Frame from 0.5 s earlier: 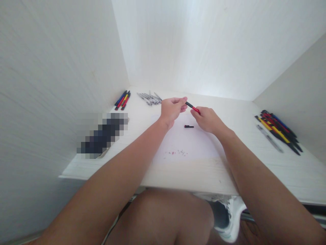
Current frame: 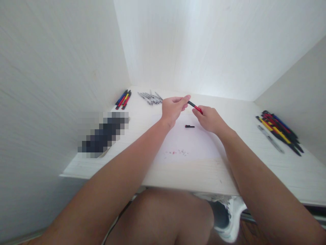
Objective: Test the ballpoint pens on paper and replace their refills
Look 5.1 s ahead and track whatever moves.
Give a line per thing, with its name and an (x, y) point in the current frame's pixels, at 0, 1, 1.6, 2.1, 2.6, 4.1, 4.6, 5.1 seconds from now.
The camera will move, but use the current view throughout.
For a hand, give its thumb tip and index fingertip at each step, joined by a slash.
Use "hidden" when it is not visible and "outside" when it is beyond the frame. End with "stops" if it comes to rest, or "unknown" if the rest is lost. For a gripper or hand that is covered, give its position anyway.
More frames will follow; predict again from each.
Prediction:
red ballpoint pen: (198, 109) (198, 111) (199, 110) (201, 110) (200, 111) (207, 109) (218, 103) (214, 105)
black pen end cap with clip: (190, 127) (190, 127) (190, 127) (190, 127) (190, 127) (192, 127) (196, 116) (197, 115)
left hand: (191, 94)/(188, 101) (192, 97)/(189, 103) (196, 95)/(196, 101) (197, 98)/(195, 103) (199, 99)/(196, 104) (188, 127)/(191, 123) (192, 117)/(195, 116) (195, 119)/(197, 114)
right hand: (194, 110)/(199, 117) (192, 111)/(201, 119) (190, 115)/(203, 118) (194, 107)/(200, 116) (192, 114)/(201, 119) (198, 106)/(205, 116) (214, 95)/(209, 105) (210, 96)/(207, 107)

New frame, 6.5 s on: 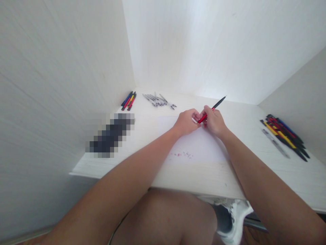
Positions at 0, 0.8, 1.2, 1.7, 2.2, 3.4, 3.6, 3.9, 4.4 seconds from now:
red ballpoint pen: (209, 112) (224, 108) (237, 111) (226, 117) (240, 113) (235, 116) (232, 118) stops
left hand: (199, 126)/(200, 120) (203, 123)/(198, 119) (202, 127)/(199, 123) (207, 137)/(202, 124) (205, 151)/(200, 132) (202, 145)/(198, 136) (204, 150)/(198, 135) (206, 154)/(199, 134) (207, 154)/(200, 134)
right hand: (205, 106)/(201, 118) (222, 99)/(215, 110) (236, 100)/(229, 108) (225, 110)/(221, 105) (233, 101)/(228, 112) (217, 115)/(216, 116) (214, 118)/(215, 119) (213, 120)/(216, 122) (214, 121)/(216, 123)

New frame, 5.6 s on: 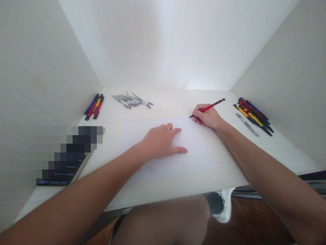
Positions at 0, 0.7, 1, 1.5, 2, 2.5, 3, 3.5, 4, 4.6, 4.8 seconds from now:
red ballpoint pen: (207, 108) (207, 108) (208, 107) (208, 108) (209, 108) (208, 108) (212, 105) (221, 102) (221, 103) (192, 152) (178, 162)
left hand: (188, 151)/(180, 130) (188, 151)/(180, 130) (188, 151)/(180, 130) (188, 150)/(180, 130) (187, 150)/(180, 130) (187, 150)/(180, 130) (187, 150)/(180, 130) (188, 166)/(180, 132) (195, 161)/(182, 134) (166, 148)/(168, 126) (165, 148)/(170, 127)
right hand: (192, 114)/(195, 116) (193, 114)/(195, 116) (193, 114)/(196, 116) (193, 114)/(196, 116) (194, 114)/(197, 115) (194, 114)/(196, 116) (198, 112)/(200, 113) (206, 105)/(208, 106) (206, 106)/(207, 106) (167, 154)/(170, 158) (156, 167)/(157, 173)

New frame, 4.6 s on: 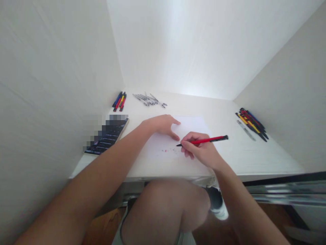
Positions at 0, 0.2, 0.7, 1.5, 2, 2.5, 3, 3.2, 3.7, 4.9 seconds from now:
red ballpoint pen: (202, 141) (189, 149) (187, 149) (187, 150) (205, 141) (207, 149) (213, 153) (213, 155) (217, 151) (255, 121)
right hand: (182, 142)/(183, 145) (172, 152)/(172, 156) (174, 151)/(174, 156) (174, 151)/(175, 156) (203, 131)/(200, 127) (212, 134)/(211, 137) (233, 140)/(224, 157) (229, 140)/(223, 157) (237, 136)/(221, 140) (256, 126)/(256, 125)

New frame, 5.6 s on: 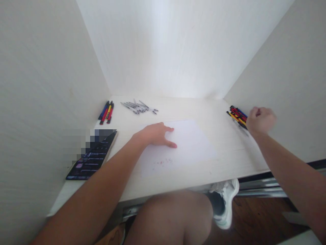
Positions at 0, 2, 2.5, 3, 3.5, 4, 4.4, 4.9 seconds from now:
yellow ballpoint pen: (109, 112) hidden hidden (143, 95) (174, 112) (177, 113) (178, 113) (177, 116)
left hand: (177, 147)/(172, 129) (176, 131)/(168, 128) (175, 132)/(169, 127) (176, 132)/(172, 126) (175, 119)/(169, 123) (169, 115)/(169, 115) (173, 120)/(173, 118) (173, 122)/(174, 123)
right hand: (254, 109)/(250, 110) (106, 114)/(107, 111) unknown

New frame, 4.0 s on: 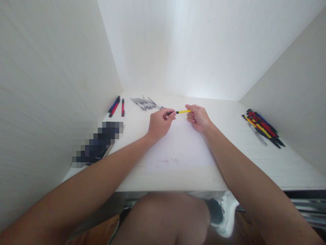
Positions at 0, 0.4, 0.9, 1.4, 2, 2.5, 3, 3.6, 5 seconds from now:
yellow ballpoint pen: (183, 112) (185, 112) (183, 115) (183, 114) (187, 112) (211, 102) (201, 157) (196, 159) (214, 154)
left hand: (175, 113)/(175, 113) (179, 118)/(180, 117) (179, 120)/(180, 122) (178, 120)/(179, 122) (181, 118)/(179, 122) (174, 107)/(176, 122) (176, 108)/(176, 125) (178, 110)/(177, 127) (180, 126)/(178, 131)
right hand: (184, 106)/(193, 110) (188, 101)/(193, 105) (184, 104)/(188, 106) (183, 104)/(186, 106) (179, 108)/(180, 114) (193, 101)/(201, 106) (177, 157)/(179, 165) (177, 159)/(178, 168) (203, 140)/(190, 155)

